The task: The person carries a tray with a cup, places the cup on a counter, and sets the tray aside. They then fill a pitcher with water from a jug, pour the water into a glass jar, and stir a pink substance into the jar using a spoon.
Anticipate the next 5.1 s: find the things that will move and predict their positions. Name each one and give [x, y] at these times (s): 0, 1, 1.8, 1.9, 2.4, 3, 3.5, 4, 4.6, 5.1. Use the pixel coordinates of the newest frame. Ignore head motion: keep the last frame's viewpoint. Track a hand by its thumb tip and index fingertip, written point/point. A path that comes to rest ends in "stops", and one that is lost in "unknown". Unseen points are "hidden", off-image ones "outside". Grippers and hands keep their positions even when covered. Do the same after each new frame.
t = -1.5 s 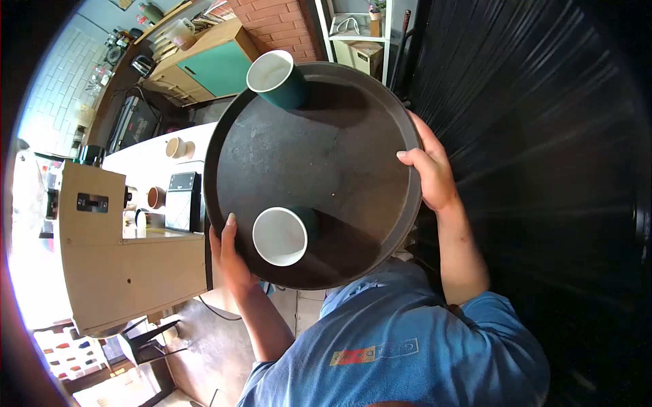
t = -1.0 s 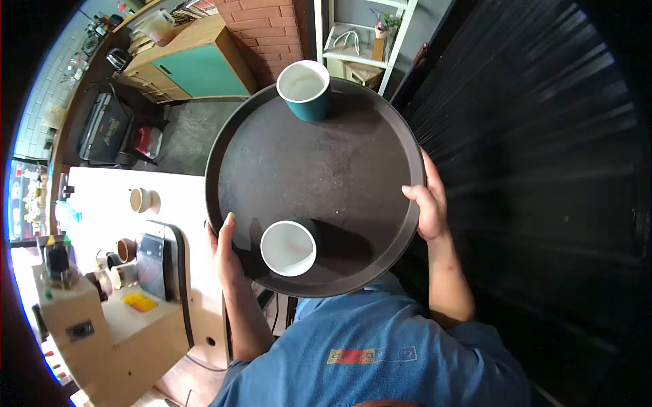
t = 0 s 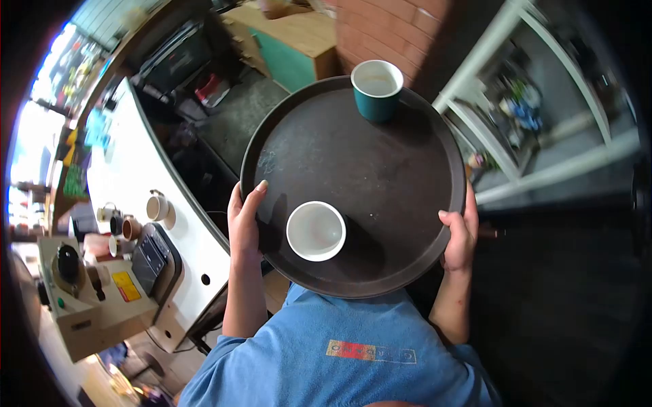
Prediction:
round dark brown tray: [352, 187] [186, 84] [145, 135] [144, 141] [135, 152] [128, 154] stops
teal cup with white inside: [317, 231] [181, 90] [147, 128] [146, 133] [136, 142] [127, 148] [123, 145] [135, 172] [138, 205] [139, 215]
teal cup with white inside: [377, 90] [163, 54] [116, 135] [115, 144] [109, 158] [105, 159] [104, 159] [100, 168] [118, 198] [121, 210]
left hand: [262, 181]/[262, 175] [148, 105]/[146, 115] [134, 165]/[136, 170] [137, 171]/[138, 178] [131, 176]/[129, 185] [124, 174]/[119, 185] [124, 137]/[119, 154] [133, 166]/[132, 180] [134, 196]/[136, 211] [135, 203]/[140, 228]
right hand: [448, 212]/[455, 168] [214, 41]/[209, 36] [139, 99]/[135, 101] [135, 107]/[132, 110] [126, 122]/[123, 123] [121, 125]/[116, 128] [108, 156]/[95, 159] [103, 166]/[92, 172] [121, 193]/[109, 206] [127, 205]/[109, 213]

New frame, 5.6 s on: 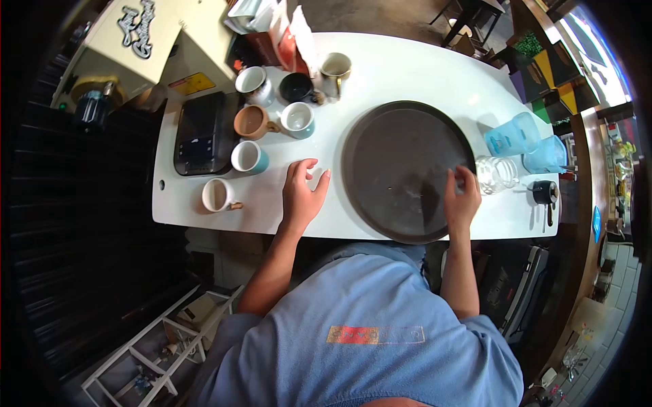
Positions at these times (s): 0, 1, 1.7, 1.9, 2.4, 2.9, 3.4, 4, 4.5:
round dark brown tray: [409, 172] [389, 214] [258, 374] [250, 383] [270, 399] [323, 386] [325, 395] [326, 397] [342, 406]
left hand: [327, 171]/[316, 160] [316, 285]/[307, 283] outside outside outside [362, 398]/[369, 398] [353, 404]/[362, 400] [357, 406]/[365, 405] outside
right hand: [451, 170]/[459, 167] [451, 223]/[459, 208] [282, 335]/[277, 328] [251, 342]/[245, 336] [224, 363]/[226, 361] [281, 384]/[278, 382] [289, 392]/[286, 391] [295, 387]/[286, 385] outside

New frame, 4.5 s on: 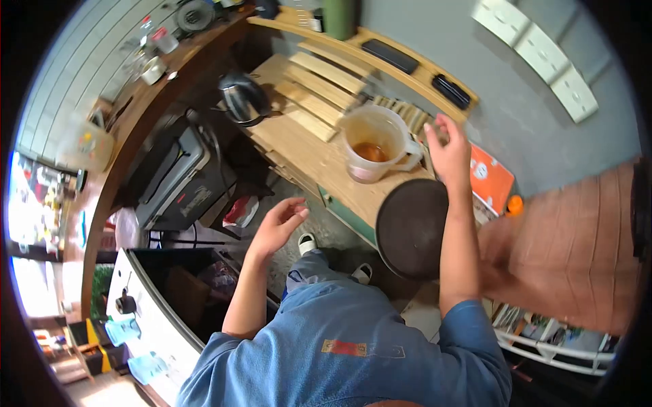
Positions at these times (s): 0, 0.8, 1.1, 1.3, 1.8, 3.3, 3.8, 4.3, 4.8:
left hand: [307, 212]/[307, 199] [155, 202]/[156, 195] [153, 206]/[156, 200] [160, 189]/[163, 184] [174, 175]/[179, 172] [196, 162]/[198, 161] [198, 187]/[196, 188] [171, 236]/[170, 242] [141, 281]/[139, 285]
right hand: [429, 125]/[439, 115] [363, 44]/[397, 44] [354, 44]/[392, 36] [354, 50]/[392, 37] [356, 53]/[392, 43] [298, 114]/[294, 105] [283, 131]/[273, 123] [225, 163]/[217, 160] [153, 208]/[146, 207]

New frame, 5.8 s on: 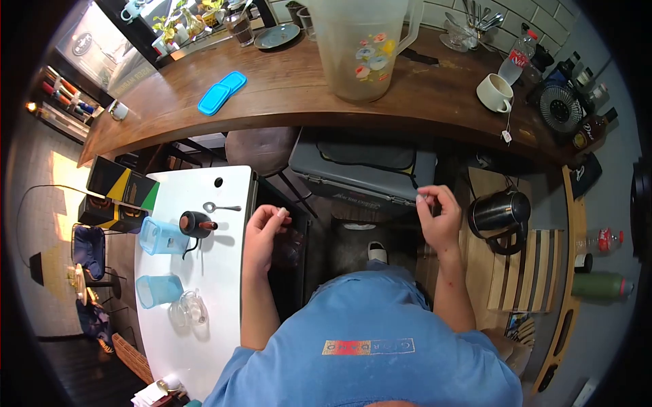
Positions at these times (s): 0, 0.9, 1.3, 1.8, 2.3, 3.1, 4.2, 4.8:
translucent pitcher with flower print: [361, 47] [362, 38] [375, 28] [369, 25] [305, 92] [320, 403] [355, 364] [350, 370]
large blue water jug: hidden hidden hidden hidden hidden hidden [262, 329] [286, 355]
left hand: [281, 209]/[281, 211] outside/[288, 4] [378, 18]/[373, 26] [437, 8]/[420, 14] [213, 123]/[246, 158] outside [372, 370]/[374, 368] [365, 370]/[370, 367]
right hand: [422, 196]/[423, 189] [418, 5]/[399, 9] [430, 39]/[414, 32] [508, 85]/[484, 78] [452, 72]/[418, 72] [285, 340]/[291, 335] [248, 332]/[239, 330] [288, 354]/[283, 359]

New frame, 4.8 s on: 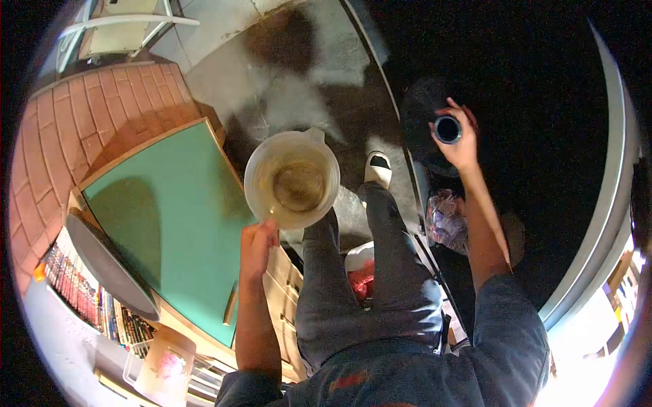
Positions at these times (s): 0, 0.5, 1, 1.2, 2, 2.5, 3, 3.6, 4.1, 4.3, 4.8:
translucent pitcher with flower print: [292, 179] [283, 124] [273, 117] [273, 118] [271, 121] [270, 121] [270, 120] [270, 118] [270, 116] [268, 116] [280, 118]
large blue water jug: [438, 124] [389, 100] [372, 97] [373, 94] [377, 98] [392, 98] [386, 98] [382, 99] [387, 97] [387, 97] [365, 98]
left hand: [268, 220]/[269, 241] [284, 152]/[286, 152] [291, 134]/[286, 137] [290, 135]/[284, 138] [295, 137]/[287, 134] [293, 134]/[285, 132] [294, 131]/[286, 133] [295, 129]/[290, 132] [295, 127]/[289, 131] [290, 128]/[285, 132] [278, 133]/[277, 136]
right hand: [434, 124]/[442, 110] [348, 102]/[349, 83] [321, 100]/[316, 92] [315, 104]/[312, 98] [309, 105]/[310, 106] [311, 105]/[313, 104] [314, 106]/[317, 106] [311, 104]/[312, 105] [316, 103]/[317, 103] [316, 103]/[317, 102] [318, 108]/[314, 97]

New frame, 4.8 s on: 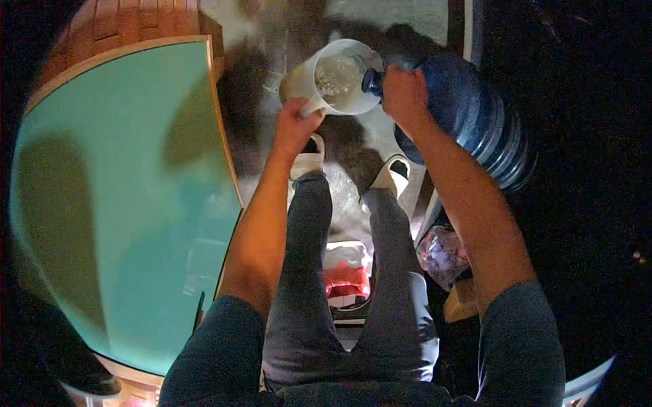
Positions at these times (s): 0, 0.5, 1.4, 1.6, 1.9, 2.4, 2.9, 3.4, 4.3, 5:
translucent pitcher with flower print: [334, 78] [388, 102] [419, 250] [427, 278] [431, 294] outside hidden hidden hidden hidden
large blue water jug: [464, 117] [508, 155] [531, 215] [532, 220] [523, 215] hidden hidden hidden hidden hidden
left hand: [324, 103]/[315, 102] [354, 133]/[343, 133] [352, 314]/[344, 298] [362, 339]/[359, 318] [364, 353]/[366, 335] unknown
right hand: [390, 89]/[393, 72] [470, 142]/[485, 122] [549, 223]/[559, 219] [549, 231]/[561, 230] [548, 233]/[552, 234] [536, 386]/[551, 354] unknown

